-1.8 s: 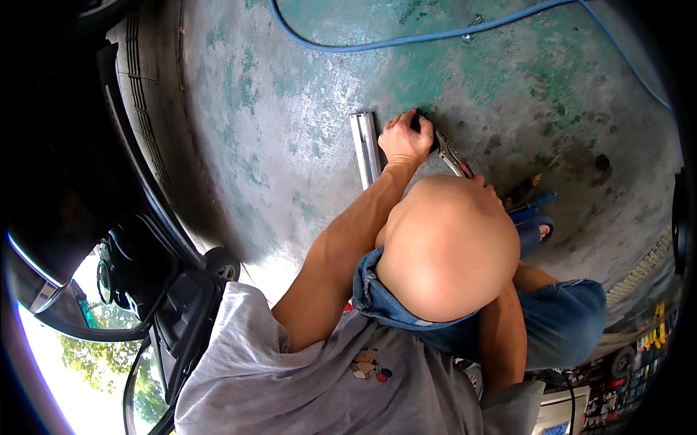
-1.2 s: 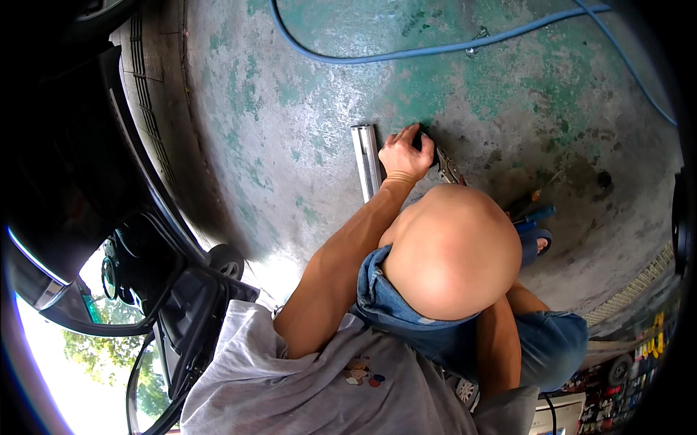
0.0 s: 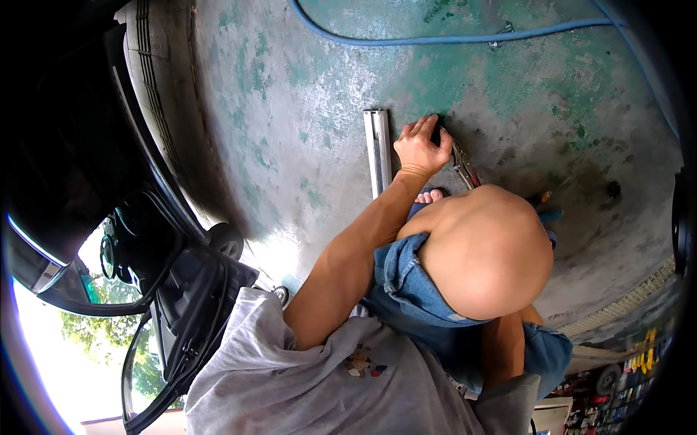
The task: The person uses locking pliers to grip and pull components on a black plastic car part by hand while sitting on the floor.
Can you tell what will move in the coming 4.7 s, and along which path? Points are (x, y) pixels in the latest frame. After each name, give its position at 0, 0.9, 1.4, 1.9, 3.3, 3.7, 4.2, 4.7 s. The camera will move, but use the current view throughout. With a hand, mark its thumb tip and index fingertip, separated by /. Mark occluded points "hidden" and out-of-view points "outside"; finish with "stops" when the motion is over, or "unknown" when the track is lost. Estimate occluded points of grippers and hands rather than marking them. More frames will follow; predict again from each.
black plastic car part: (437, 133) (413, 120) (385, 167) (384, 224) (398, 200) (414, 184) (412, 186) (408, 154)
locking pliers with red and black handle: (465, 169) (468, 138) (457, 143) (437, 178) (448, 167) (462, 161) (458, 166) (457, 168)
left hand: (443, 133)/(436, 119) (392, 96)/(415, 97) (357, 177)/(389, 129) (372, 215)/(371, 198) (378, 185)/(381, 176) (394, 168)/(394, 157) (391, 170)/(393, 160) (411, 149)/(408, 137)
right hand: (467, 220)/(479, 213) (486, 177)/(495, 150) (492, 169)/(486, 144) (471, 186)/(460, 174) (465, 191)/(472, 173) (474, 189)/(486, 179) (472, 196)/(484, 185) (469, 201)/(481, 187)

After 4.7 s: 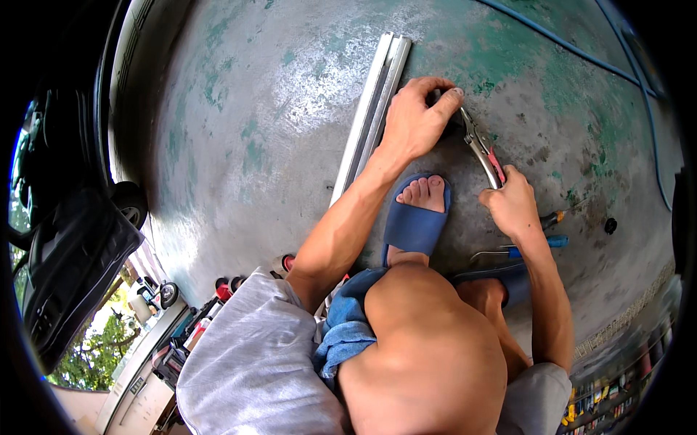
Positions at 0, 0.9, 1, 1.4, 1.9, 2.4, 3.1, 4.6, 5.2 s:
black plastic car part: (439, 104) (470, 81) (466, 80) (458, 96) (454, 102) (455, 100) (455, 96) (433, 86) (427, 106)
locking pliers with red and black handle: (482, 151) (497, 149) (493, 150) (481, 135) (482, 148) (482, 149) (473, 152) (485, 136) (478, 135)
left hand: (455, 93)/(442, 88) (481, 81)/(460, 76) (475, 80)/(458, 75) (465, 75)/(451, 73) (459, 78)/(450, 75) (457, 78)/(449, 73) (456, 76)/(447, 71) (441, 42)/(447, 74) (425, 58)/(436, 78)
right hand: (490, 194)/(503, 183) (501, 192)/(496, 171) (496, 192)/(495, 175) (470, 172)/(481, 173) (472, 173)/(483, 165) (477, 182)/(487, 163) (476, 196)/(485, 158) (491, 188)/(508, 136) (499, 179)/(506, 132)

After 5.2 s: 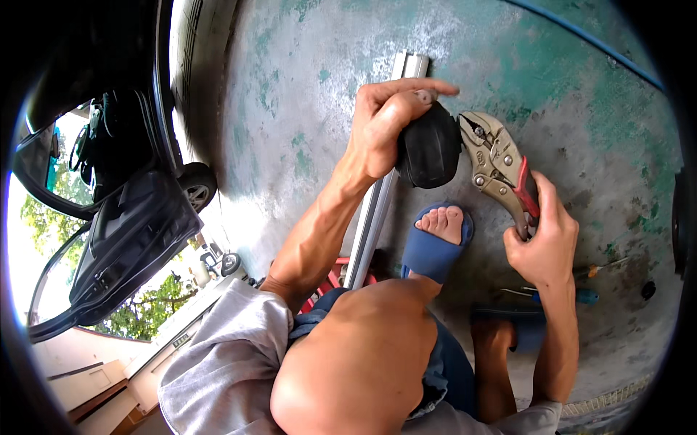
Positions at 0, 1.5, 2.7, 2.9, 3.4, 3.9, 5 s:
black plastic car part: (429, 146) (417, 222) (471, 123) (487, 127) (485, 135) (482, 142) (469, 127)
locking pliers with red and black handle: (504, 169) (487, 204) (514, 193) (504, 205) (498, 200) (494, 196) (479, 189)
left hand: (419, 94)/(448, 107) (395, 181)/(411, 170) (500, 148)/(464, 90) (507, 139)/(479, 96) (508, 103)/(480, 104) (483, 98)/(469, 107) (470, 100)/(463, 102)
right hand: (522, 221)/(535, 169) (483, 239)/(500, 228) (504, 228)/(515, 223) (486, 240)/(495, 227) (477, 236)/(488, 210) (472, 240)/(483, 203) (449, 240)/(484, 193)

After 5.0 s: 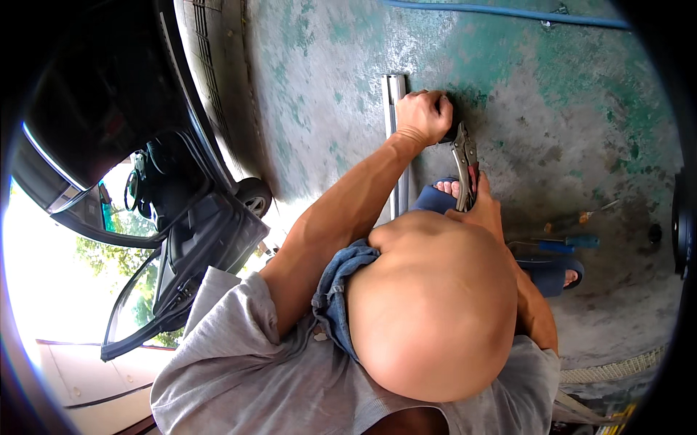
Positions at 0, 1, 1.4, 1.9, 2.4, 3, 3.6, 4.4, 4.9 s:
black plastic car part: (450, 120) (451, 119) (436, 120) (410, 131) (469, 203) (461, 200) (466, 182) (472, 202) (472, 204)
locking pliers with red and black handle: (466, 166) (476, 161) (482, 158) (480, 162) (535, 257) (526, 238) (513, 241) stops
left hand: (444, 99)/(442, 100) (442, 98)/(441, 95) (435, 108)/(430, 91) (348, 122)/(395, 99) (455, 159)/(476, 175) (441, 189)/(477, 174) (424, 202)/(448, 156) (458, 218)/(489, 182) (458, 225)/(488, 183)
right hand: (447, 209)/(475, 168) (472, 205)/(486, 164) (486, 208)/(495, 157) (512, 223)/(482, 173) (577, 282)/(529, 274) (553, 240)/(557, 247) (542, 252)/(536, 234) (512, 268)/(518, 249) (519, 264)/(523, 242)

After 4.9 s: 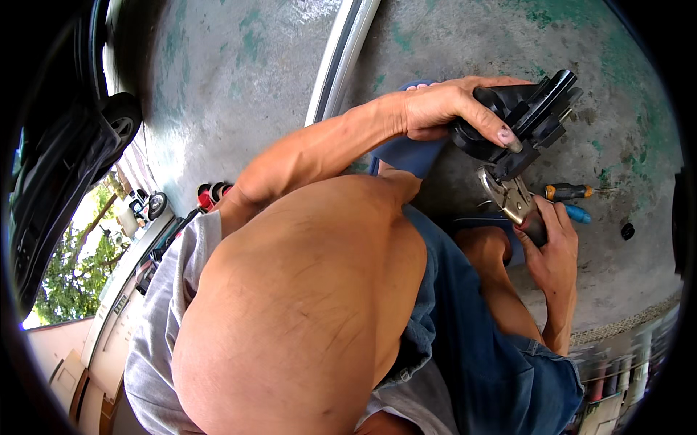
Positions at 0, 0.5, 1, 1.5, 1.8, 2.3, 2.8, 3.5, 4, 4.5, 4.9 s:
black plastic car part: (517, 120) (530, 128) (512, 129) (512, 146) (504, 138) (510, 145) (519, 150) (516, 92) (494, 91) (506, 67) (518, 64)
locking pliers with red and black handle: (514, 201) (513, 201) (493, 202) (481, 208) (475, 203) (476, 207) (482, 203) (508, 172) (518, 162) (544, 155) (550, 152)
left hand: (507, 140)/(529, 104) (524, 159)/(539, 106) (496, 160)/(519, 113) (489, 182)/(508, 125) (485, 190)/(509, 115) (493, 182)/(507, 122) (509, 186)/(517, 130) (523, 109)/(520, 102) (502, 65)/(504, 86) (497, 23)/(504, 54) (489, 28)/(498, 52)
right hand: (521, 227)/(535, 198) (524, 220)/(531, 201) (512, 225)/(516, 199) (492, 220)/(499, 199) (494, 213)/(501, 192) (486, 219)/(497, 204) (485, 216)/(498, 203) (514, 200)/(527, 175) (504, 195)/(521, 183) (521, 199)/(520, 187) (533, 199)/(518, 183)

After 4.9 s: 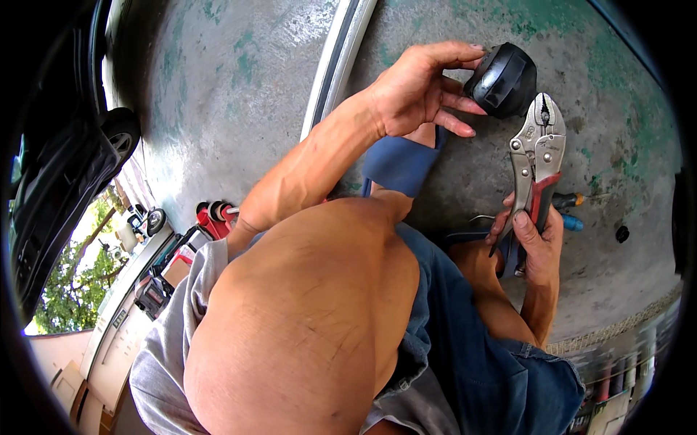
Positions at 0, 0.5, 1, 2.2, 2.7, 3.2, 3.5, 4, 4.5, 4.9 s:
black plastic car part: (503, 80) (510, 75) (507, 73) (517, 77) (503, 58) (502, 29) (502, 27) (500, 36) (498, 38) (483, 55)
locking pliers with red and black handle: (537, 166) (543, 163) (540, 161) (531, 151) (531, 130) (534, 100) (529, 101) (522, 96) (523, 94) (514, 97)
left hand: (473, 47)/(483, 69) (484, 58)/(487, 68) (510, 126)/(509, 40) (515, 120)/(550, 35) (513, 98)/(515, 10) (508, 61)/outside (514, 56)/outside (513, 57)/outside (510, 60)/(486, 2) (491, 80)/(491, 17)
right hand: (520, 215)/(507, 199) (527, 213)/(511, 197) (526, 221)/(508, 204) (501, 206)/(516, 166) (514, 184)/(556, 145) (533, 157)/(557, 137) (526, 135)/(546, 127) (516, 112)/(539, 117) (516, 119)/(541, 117) (501, 141)/(538, 101)

